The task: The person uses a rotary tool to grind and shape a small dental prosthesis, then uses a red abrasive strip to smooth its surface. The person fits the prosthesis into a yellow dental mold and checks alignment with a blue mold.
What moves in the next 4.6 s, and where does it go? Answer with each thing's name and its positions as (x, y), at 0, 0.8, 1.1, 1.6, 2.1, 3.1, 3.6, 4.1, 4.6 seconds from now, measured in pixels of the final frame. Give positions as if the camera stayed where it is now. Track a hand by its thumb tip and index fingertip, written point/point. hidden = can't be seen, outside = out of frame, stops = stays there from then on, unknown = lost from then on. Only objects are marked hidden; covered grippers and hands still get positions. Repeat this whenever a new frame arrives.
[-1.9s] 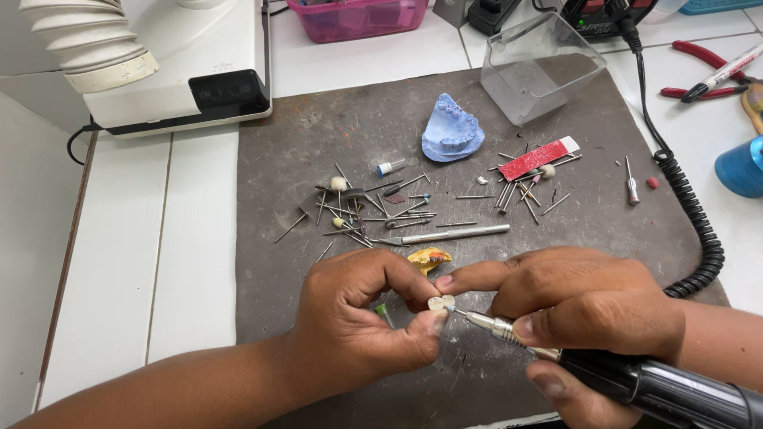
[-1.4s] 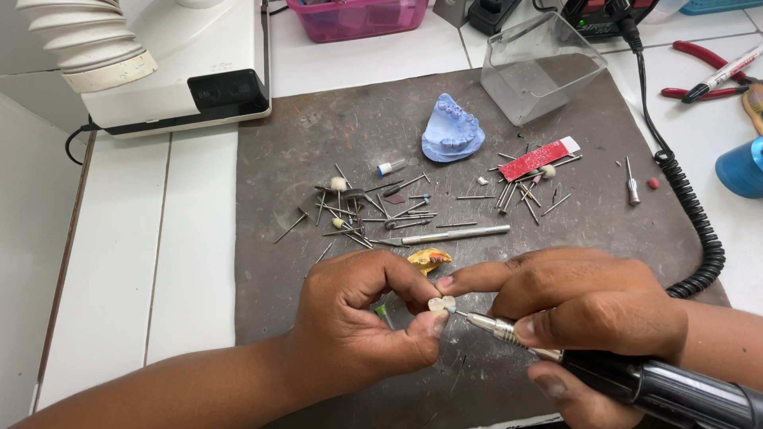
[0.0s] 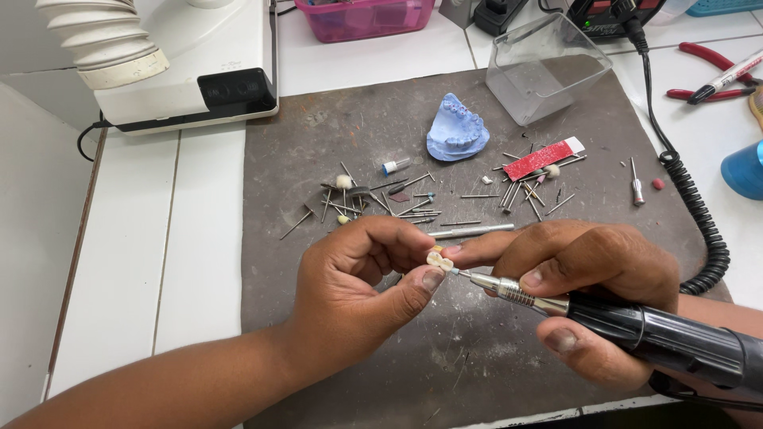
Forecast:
black rotary handpiece: (620, 324) (620, 330) (617, 333) (615, 341) (606, 357) (589, 379) stops
small ivory dental prosthesis: (440, 261) (438, 256) (443, 260) (441, 271) (442, 286) stops
left hand: (432, 277)/(428, 250) (432, 286)/(435, 248) (432, 284)/(438, 254) (433, 296)/(429, 267) (436, 311)/(430, 285) stops
right hand: (550, 314)/(534, 277) (549, 328)/(538, 282) (560, 327)/(549, 287) (557, 339)/(546, 295) (533, 350)/(532, 305) (511, 356)/(521, 320) (510, 352)/(519, 312) (509, 355)/(517, 320) (504, 355)/(515, 320)

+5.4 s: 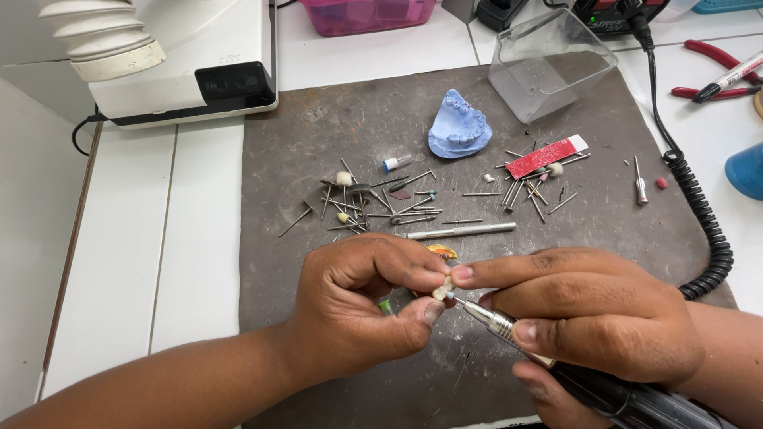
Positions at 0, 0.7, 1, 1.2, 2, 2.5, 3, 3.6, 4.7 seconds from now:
black rotary handpiece: (594, 387) (594, 374) (591, 374) (592, 380) (602, 368) (596, 376) (593, 380) (596, 376) (605, 372)
left hand: (435, 309)/(433, 288) (436, 312)/(432, 290) (437, 315)/(427, 299) (438, 317)/(427, 304) (438, 317)/(421, 306) (439, 315)/(426, 302) (439, 317)/(426, 304) (441, 322)/(424, 308) (428, 300)/(419, 288)
right hand: (511, 358)/(522, 325) (515, 350)/(523, 308) (513, 349)/(520, 312) (509, 355)/(522, 319) (519, 341)/(526, 300) (517, 347)/(519, 310) (513, 353)/(522, 317) (516, 348)/(525, 306) (525, 344)/(538, 302)

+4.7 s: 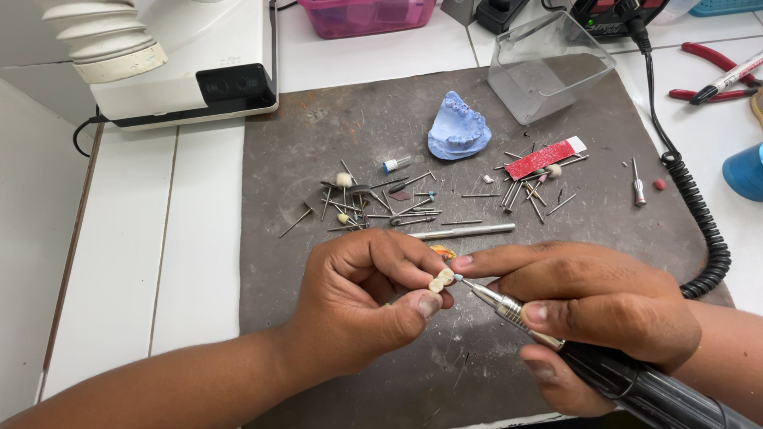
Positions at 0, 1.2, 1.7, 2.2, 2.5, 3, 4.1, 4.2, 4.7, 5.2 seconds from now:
black rotary handpiece: (602, 369) (594, 377) (595, 377) (590, 381) (591, 381) (588, 384) (596, 385) (600, 380) (603, 384) (573, 384)
left hand: (428, 300)/(419, 288) (424, 294)/(415, 283) (424, 293)/(415, 284) (424, 294)/(415, 283) (432, 303)/(423, 291) (436, 307)/(424, 297) (444, 320)/(428, 309) (445, 320)/(426, 309) (440, 315)/(426, 305) (436, 309)/(423, 296)
right hand: (524, 342)/(536, 301) (522, 344)/(532, 304) (517, 341)/(529, 302) (516, 345)/(525, 310) (518, 347)/(527, 312) (513, 355)/(525, 320) (514, 355)/(523, 320) (524, 346)/(533, 314) (528, 348)/(537, 313) (516, 362)/(531, 333)

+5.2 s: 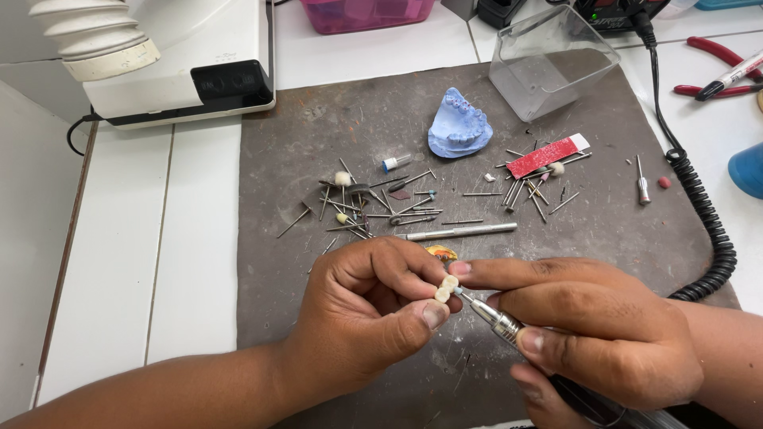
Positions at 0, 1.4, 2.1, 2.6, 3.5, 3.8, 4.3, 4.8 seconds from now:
left hand: (433, 310)/(420, 297) (433, 307)/(420, 294) (432, 306)/(420, 296) (430, 307)/(421, 298) (439, 325)/(425, 312) (441, 327)/(427, 313) (437, 322)/(429, 309) (437, 319)/(428, 306)

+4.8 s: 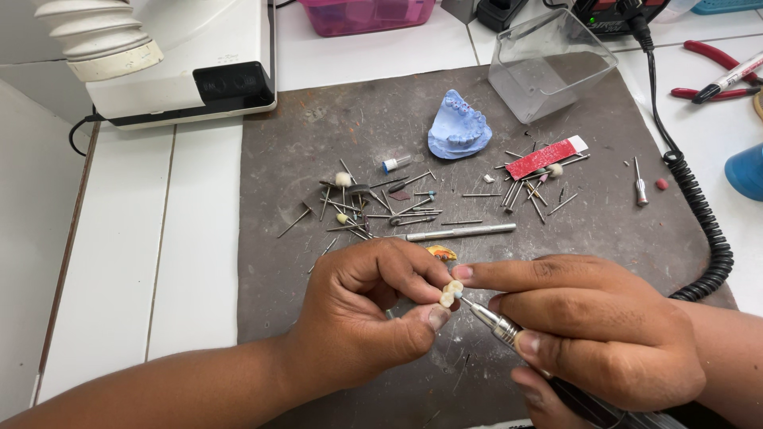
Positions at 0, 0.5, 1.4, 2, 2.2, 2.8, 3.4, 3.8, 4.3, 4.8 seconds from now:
black rotary handpiece: (572, 393) (578, 392) (570, 395) (574, 394) (573, 396) (660, 217) (592, 230) (558, 253) (543, 260) (543, 260)
small ivory dental prosthesis: (451, 293) (449, 292) (449, 292) (452, 296) (453, 300) (428, 271) (398, 249) (400, 229) (407, 225) (414, 234)
left hand: (436, 318)/(428, 305) (431, 313)/(425, 297) (431, 311)/(425, 295) (438, 318)/(430, 305) (443, 327)/(431, 311) (415, 291)/(404, 278) (386, 256)/(379, 247) (390, 237)/(383, 226) (395, 228)/(398, 222) (400, 245)/(405, 230)
right hand: (514, 357)/(537, 337) (518, 367)/(533, 338) (510, 361)/(531, 344) (515, 366)/(533, 340) (516, 367)/(539, 346) (566, 139)/(606, 113) (583, 193)/(559, 186) (558, 209)/(517, 205) (534, 215)/(521, 196) (596, 146)/(575, 116)

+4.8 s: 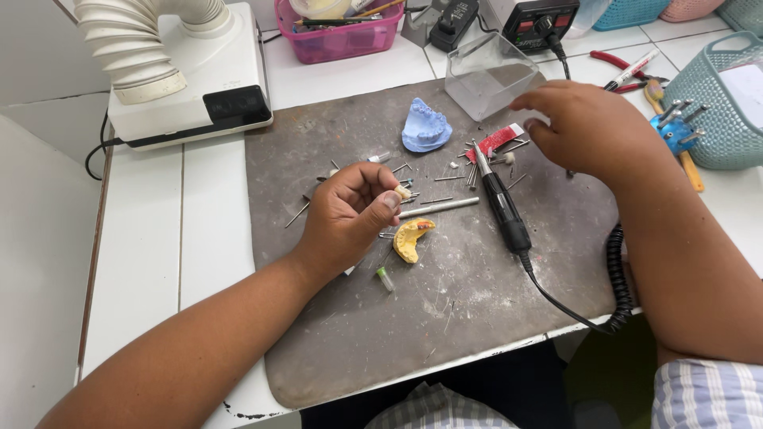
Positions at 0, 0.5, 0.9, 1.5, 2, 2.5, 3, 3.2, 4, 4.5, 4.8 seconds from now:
small ivory dental prosthesis: (402, 192) (409, 200) (416, 224) (395, 200) (411, 220) (427, 228) (426, 227) (424, 227) (419, 226) stops
red strip with white end: (494, 142) (504, 138) (529, 120) (509, 133) (506, 137) (499, 145) (491, 155) stops
left hand: (392, 199)/(394, 191) (403, 209)/(403, 201) (416, 232)/(409, 221) (388, 198)/(387, 196) (412, 230)/(410, 205) (432, 237)/(434, 222) (428, 236)/(428, 223) (425, 236)/(424, 222) (422, 234)/(417, 226) (420, 235)/(415, 225) (421, 247)/(414, 223)
right hand: (527, 121)/(510, 102) (534, 138)/(537, 132) (554, 132)/(562, 124) (536, 143)/(541, 131) (532, 146)/(538, 137) (527, 154)/(532, 141) (518, 166)/(524, 155) stops

